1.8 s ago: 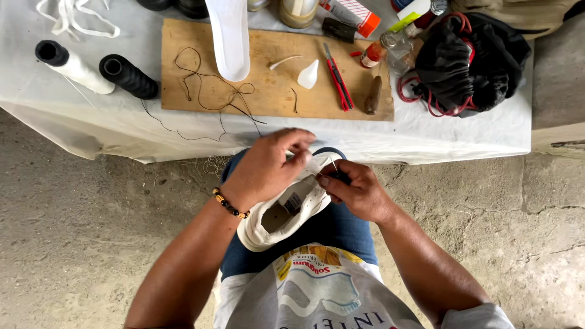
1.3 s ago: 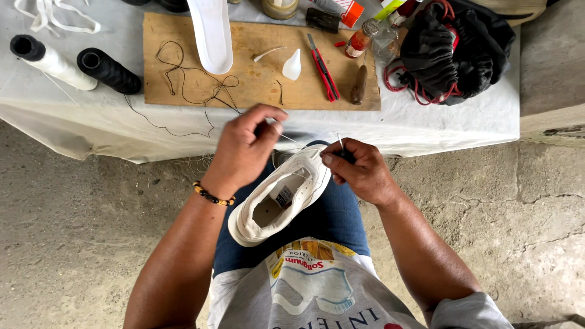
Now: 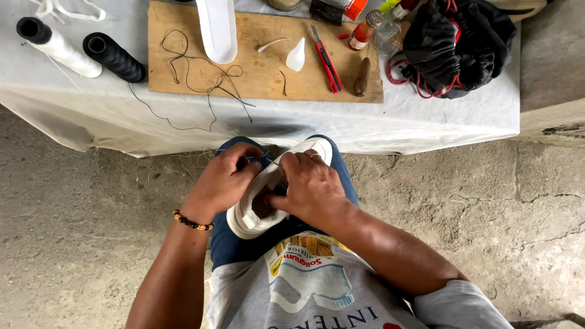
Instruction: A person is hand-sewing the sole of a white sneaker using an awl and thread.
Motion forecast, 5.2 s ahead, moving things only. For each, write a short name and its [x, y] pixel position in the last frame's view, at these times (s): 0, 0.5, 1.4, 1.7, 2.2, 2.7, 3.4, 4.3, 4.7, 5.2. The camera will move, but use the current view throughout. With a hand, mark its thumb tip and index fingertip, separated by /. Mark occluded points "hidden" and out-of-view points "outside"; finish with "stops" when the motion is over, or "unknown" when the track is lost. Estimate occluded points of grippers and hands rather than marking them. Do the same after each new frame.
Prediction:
white sneaker: [272, 187] [285, 185] [294, 175] [296, 199] [301, 203] stops
red and black handled sewing awl: [328, 145] [342, 123] [346, 131] [323, 164] [324, 175] [336, 177] [335, 179] [334, 181] [333, 181] [319, 175]
white sewing thread: [267, 159] [231, 168] stops
left hand: [259, 167]/[262, 155] [273, 186]/[272, 174] [293, 194]/[282, 203] [305, 203]/[303, 193] [306, 200]/[298, 183] [285, 180]/[303, 173] [292, 205]/[301, 181] [292, 204]/[302, 183] [292, 204]/[303, 185] [292, 208]/[304, 189]
right hand: [263, 194]/[288, 176] [327, 138]/[333, 133] [327, 134]/[326, 131] [311, 168]/[312, 153] [314, 176]/[315, 162] [332, 179]/[327, 168] [327, 178]/[317, 167] [330, 179]/[318, 172] [331, 177]/[318, 174] [325, 174]/[318, 176]

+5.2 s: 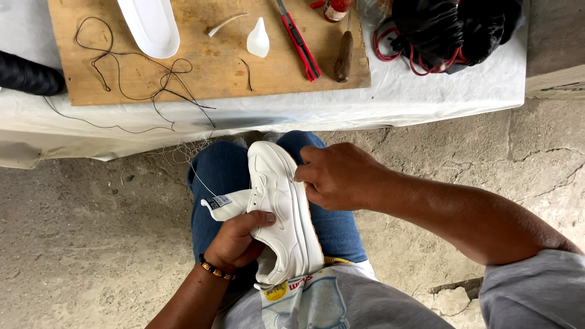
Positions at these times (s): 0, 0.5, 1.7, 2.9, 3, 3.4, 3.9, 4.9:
white sneaker: [283, 210] [284, 210] [287, 216] [283, 223] [284, 219] [284, 211] stops
red and black handled sewing awl: [300, 181] [299, 179] [311, 173] [307, 180] [303, 177] [301, 173] [304, 175] [329, 171]
white sewing thread: [201, 181] [201, 181] [206, 183] [198, 193] [198, 190] [199, 187] [200, 187] [307, 165]
left hand: [273, 221]/[286, 195] [273, 220]/[285, 196] [251, 214]/[244, 248] [219, 224]/[229, 211] [242, 227]/[250, 230] [281, 200]/[289, 197] [285, 204]/[292, 199] [289, 203]/[297, 193]
right hand: [307, 181]/[300, 181] [306, 179]/[303, 179] [306, 177]/[294, 168] [300, 184]/[299, 167] [301, 185]/[305, 170] [295, 174]/[301, 169] [297, 179]/[311, 173] [322, 158]/[316, 175]

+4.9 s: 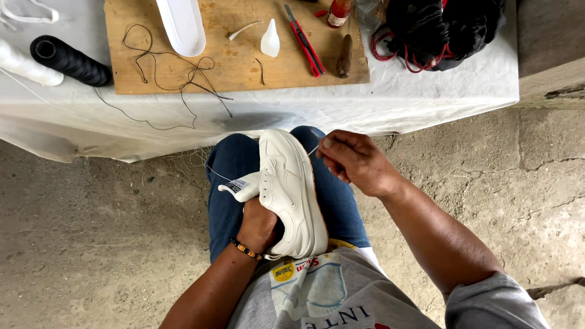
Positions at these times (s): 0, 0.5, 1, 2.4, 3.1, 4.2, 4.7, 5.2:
white sneaker: [291, 194] [291, 194] [290, 194] [286, 193] [287, 193] [287, 194] [286, 191] [272, 198]
red and black handled sewing awl: [331, 152] [401, 107] [438, 68] [311, 156] [351, 125] [333, 142] [326, 146] [315, 88]
white sewing thread: [313, 152] [338, 132] [357, 106] [310, 140] [316, 143] [309, 143] [306, 152] [295, 176]
left hand: [296, 186]/[304, 178] [296, 185]/[305, 174] [295, 185]/[304, 173] [263, 220]/[270, 220] [264, 219]/[265, 223] [261, 219]/[259, 216] [292, 202]/[290, 184] [266, 236]/[276, 214]
right hand: [325, 140]/[319, 156] [416, 98]/[380, 98] [466, 62]/[433, 42] [306, 157]/[297, 148] [339, 129]/[344, 112] [324, 145]/[316, 123] [310, 150]/[311, 145] [294, 98]/[294, 95]

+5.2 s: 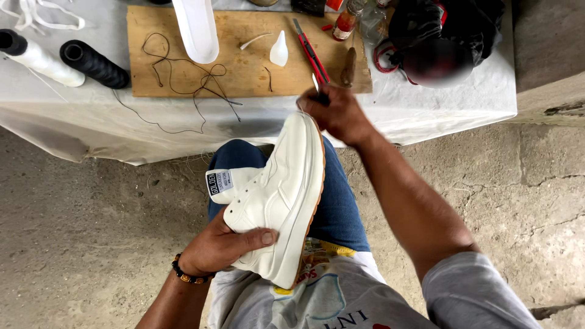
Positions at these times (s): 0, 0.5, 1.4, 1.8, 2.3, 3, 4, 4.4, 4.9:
white sneaker: [279, 196] [225, 129] [265, 183] [187, 146] [256, 166] [287, 197] [290, 198] stops
red and black handled sewing awl: [322, 96] [314, 208] [349, 73] [362, 131] [362, 131] [346, 135] [351, 135] [383, 106] [329, 174]
white sewing thread: [300, 178] [287, 204] [309, 95] [298, 183] [322, 159] [321, 151] [321, 150] [321, 143] [321, 143]
left hand: [272, 233]/[282, 212] [241, 153]/[228, 121] [260, 225]/[264, 182] [205, 204]/[190, 173] [241, 224]/[245, 175] [299, 202]/[291, 187] [213, 187]/[215, 173] [293, 194]/[297, 188] [284, 194]/[294, 176]
right hand: [301, 104]/[301, 102] [295, 208]/[289, 208] [327, 62]/[325, 65] [356, 145]/[364, 150] [342, 133]/[344, 126] [328, 144]/[331, 146] [336, 139]/[336, 137] [361, 109]/[363, 102] [322, 176]/[310, 163]

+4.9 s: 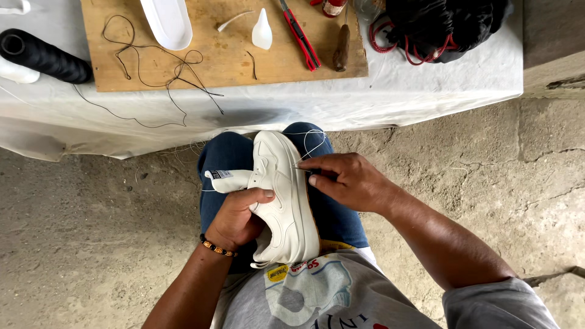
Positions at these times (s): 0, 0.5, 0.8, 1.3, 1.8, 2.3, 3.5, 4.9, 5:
red and black handled sewing awl: [322, 172] [321, 173] [321, 173] [318, 173] [310, 170] [301, 169] [307, 165] stops
left hand: [274, 193]/[285, 172] [274, 200]/[285, 179] [275, 199]/[285, 180] [275, 200]/[287, 181] [274, 200]/[287, 183] [277, 202]/[288, 183] [263, 191]/[262, 213] [232, 178]/[236, 174] [224, 187]/[230, 183]
right hand: [314, 173]/[301, 159] [312, 173]/[300, 163] [313, 174]/[300, 164] [314, 169]/[301, 166] [307, 168]/[298, 170] stops

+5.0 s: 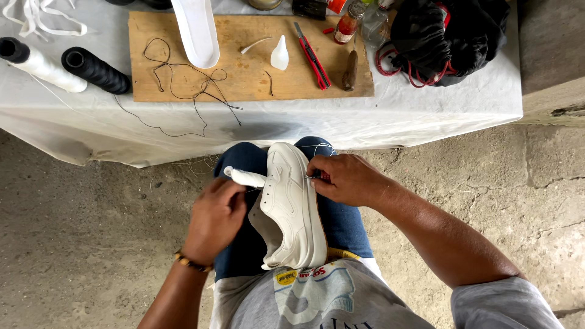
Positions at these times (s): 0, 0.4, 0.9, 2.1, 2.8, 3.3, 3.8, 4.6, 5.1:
red and black handled sewing awl: [316, 175] [311, 175] [311, 173] [320, 181] [325, 175] [319, 171] [355, 182] [343, 167] [334, 173]
white sewing thread: [318, 148] [321, 149] [319, 146] [323, 151] [324, 151] [321, 150] [324, 165] [321, 167] [317, 174]
left hand: [237, 195]/[242, 191] [252, 218]/[261, 211] [293, 190]/[300, 185] [290, 212]/[300, 205] [236, 244]/[243, 242] [235, 231]/[235, 238] [260, 218]/[256, 223] [263, 222]/[258, 229] [268, 221]/[260, 230]
right hand: [311, 180]/[309, 172] [310, 181]/[314, 172] [309, 174]/[306, 169] [310, 189]/[311, 183] [319, 181]/[314, 174] [324, 174]/[315, 169] [345, 170]/[335, 176] [330, 168]/[328, 166] [324, 169]/[324, 167]

